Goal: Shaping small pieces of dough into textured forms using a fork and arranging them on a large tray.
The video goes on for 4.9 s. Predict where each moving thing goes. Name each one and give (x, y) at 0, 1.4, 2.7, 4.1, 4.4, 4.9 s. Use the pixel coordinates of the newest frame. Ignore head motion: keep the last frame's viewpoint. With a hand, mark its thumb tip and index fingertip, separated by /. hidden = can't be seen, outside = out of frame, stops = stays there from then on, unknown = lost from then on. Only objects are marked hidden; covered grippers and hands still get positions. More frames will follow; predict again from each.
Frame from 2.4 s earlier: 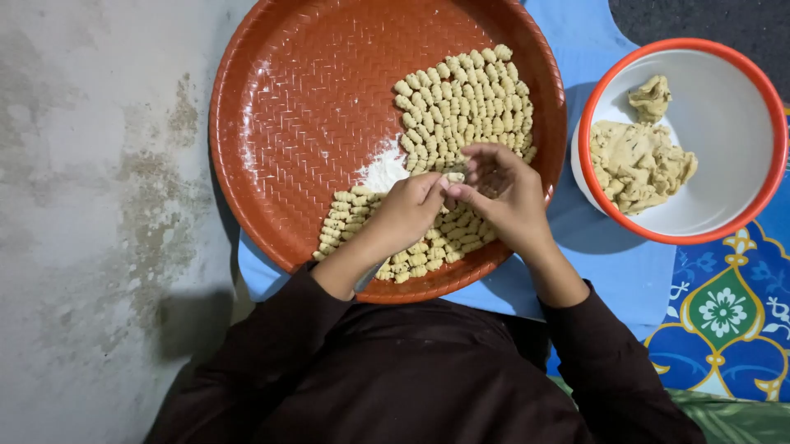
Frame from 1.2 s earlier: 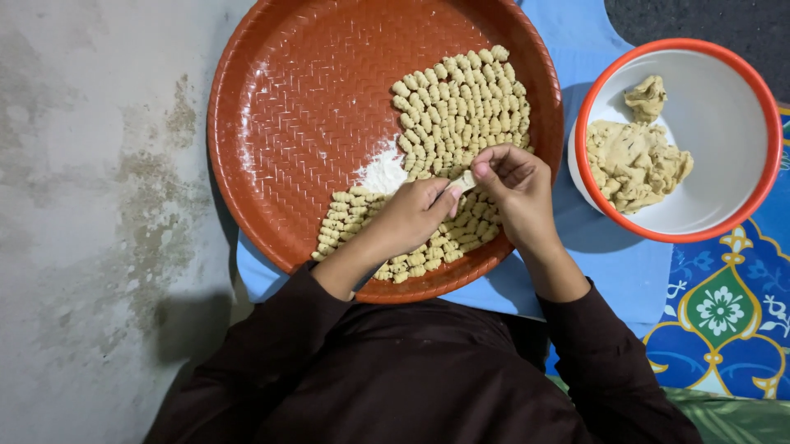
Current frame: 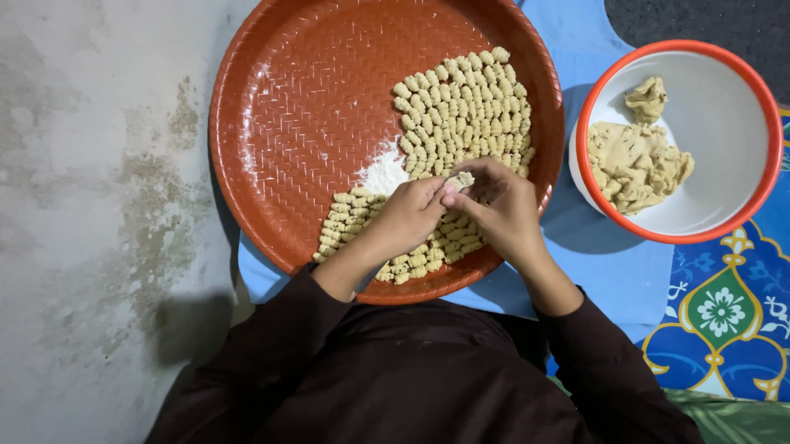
left hand: (443, 194)/(447, 214) (439, 199)/(450, 220) (450, 193)/(456, 216) (446, 197)/(446, 223) (441, 164)/(454, 216) (425, 162)/(440, 211)
right hand: (442, 203)/(459, 168) (470, 165)/(462, 164) (536, 147)/(536, 115) (455, 175)/(459, 183) (452, 169)/(473, 149) (443, 180)/(446, 178)

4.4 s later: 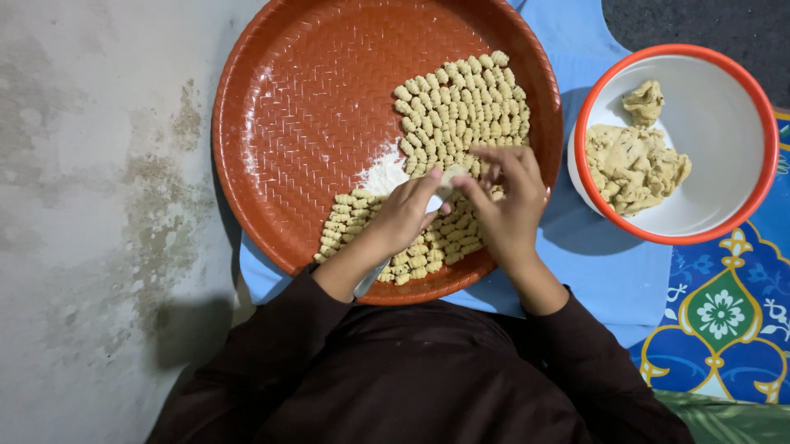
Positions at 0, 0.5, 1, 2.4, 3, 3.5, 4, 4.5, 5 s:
small dough piece: (452, 178) (450, 169) (451, 171) (456, 164) (461, 164) (465, 165) (415, 100) (408, 112) (401, 123)
left hand: (441, 163)/(454, 216) (425, 161)/(440, 210) (427, 159)/(440, 209) (434, 159)/(443, 182) (435, 166)/(447, 188) (438, 167)/(452, 211) (443, 174)/(435, 219) (442, 172)/(448, 218) (446, 174)/(443, 174)
right hand: (453, 169)/(473, 148) (444, 180)/(446, 177) (453, 170)/(448, 170) (458, 166)/(453, 161) (445, 174)/(455, 160) (461, 163)/(457, 151) (421, 105)/(414, 97) (393, 119)/(393, 115) (408, 107)/(399, 89)

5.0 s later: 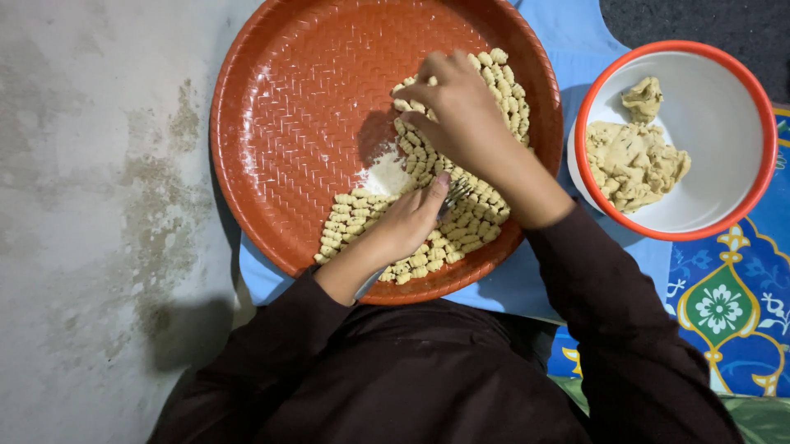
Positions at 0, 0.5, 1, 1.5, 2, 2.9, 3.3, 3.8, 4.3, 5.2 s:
small dough piece: hidden hidden hidden hidden (635, 110) (654, 119) (663, 124) (675, 128) hidden hidden
left hand: (445, 177)/(442, 178) (444, 177)/(442, 224) (445, 181)/(449, 221) (445, 181)/(448, 217) (446, 182)/(449, 215) (445, 182)/(448, 218) (446, 183)/(449, 220) (447, 184)/(448, 217) (438, 172)/(448, 219) (433, 180)/(447, 205)
right hand: (407, 111)/(397, 94) (652, 158)/(672, 124) (657, 144)/(660, 137) (604, 141)/(604, 137) (629, 116)/(639, 101) (685, 163)/(654, 153) (674, 140)/(674, 108) (675, 119)/(684, 103) (579, 156)/(587, 142) (465, 177)/(447, 189)

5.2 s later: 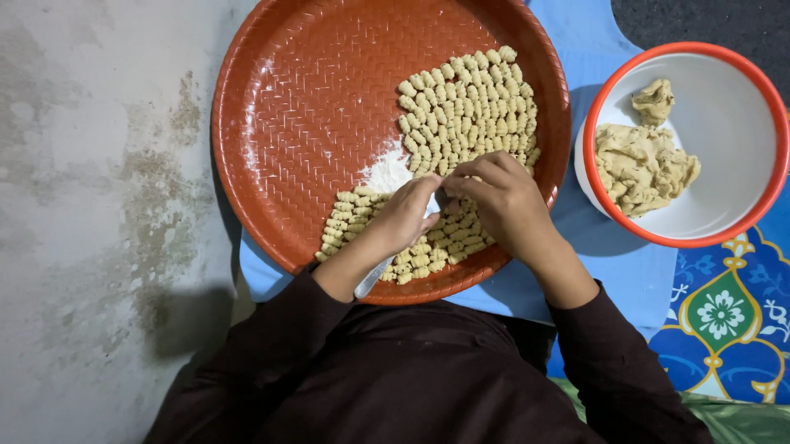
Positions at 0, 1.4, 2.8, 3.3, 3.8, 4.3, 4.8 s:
left hand: (435, 178)/(450, 203) (445, 187)/(453, 217) (451, 194)/(448, 215) (447, 202)/(437, 222) (443, 200)/(449, 223) (441, 197)/(449, 223) (439, 189)/(446, 218)
right hand: (468, 175)/(450, 187) (458, 172)/(458, 174) (565, 153)/(599, 141) (450, 177)/(451, 181) (452, 171)/(450, 174) (461, 181)/(454, 179) (492, 180)/(457, 163)

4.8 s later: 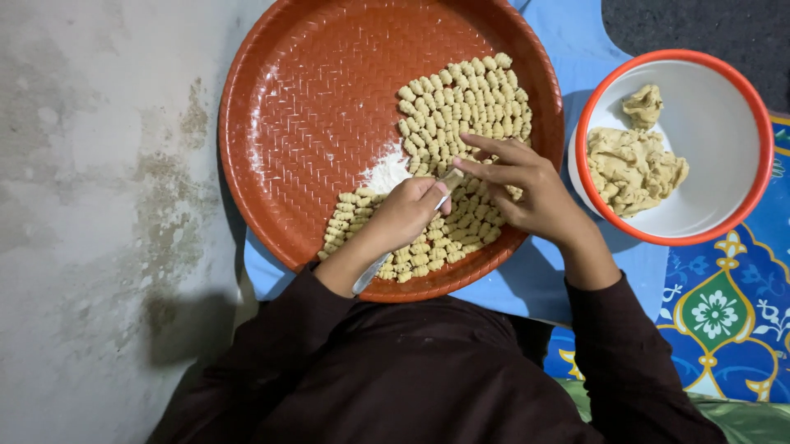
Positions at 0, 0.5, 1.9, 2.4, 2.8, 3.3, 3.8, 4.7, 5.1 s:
small dough piece: (452, 179) (453, 172) (445, 172) (447, 171) (448, 171) hidden hidden (474, 150) (451, 138)
left hand: (439, 188)/(445, 217) (440, 185)/(448, 208) (424, 164)/(433, 210) (425, 165)/(433, 212) (429, 161)/(438, 213) (426, 165)/(437, 215) (430, 164)/(440, 215) (432, 165)/(445, 217) (441, 172)/(446, 217)
right hand: (491, 180)/(456, 163) (502, 172)/(450, 177) (438, 188)/(443, 181) (449, 177)/(443, 180) (443, 176)/(442, 179) (443, 174)/(444, 173) (443, 176)/(449, 171) (479, 134)/(485, 116) (401, 94)/(391, 97)

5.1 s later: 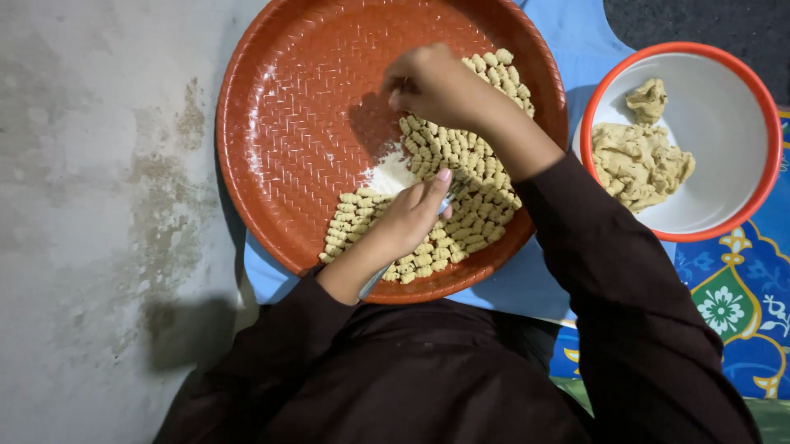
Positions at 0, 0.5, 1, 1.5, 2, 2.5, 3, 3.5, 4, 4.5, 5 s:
small dough piece: (452, 139) (424, 126) (399, 113) stops
small dough piece: hidden hidden hidden hidden hidden hidden (635, 150) (653, 121) (451, 194) (454, 184) (462, 180)
left hand: (443, 174)/(448, 219) (446, 176)/(447, 222) (444, 176)/(441, 219) (448, 175)/(448, 217) (448, 177)/(446, 220) (451, 180)/(443, 219) (449, 178)/(447, 217) (447, 175)/(457, 215) (451, 168)/(456, 208) (441, 182)/(442, 188) (444, 189)/(450, 193)
right hand: (401, 96)/(392, 99) (394, 111)/(390, 109) (629, 111)/(638, 79) (654, 157)/(650, 142) (644, 169)/(642, 139) (652, 165)/(656, 137) (645, 142)/(653, 131) (642, 130)/(645, 117) (459, 193)/(459, 191) (466, 188)/(459, 191) (468, 181)/(461, 184)

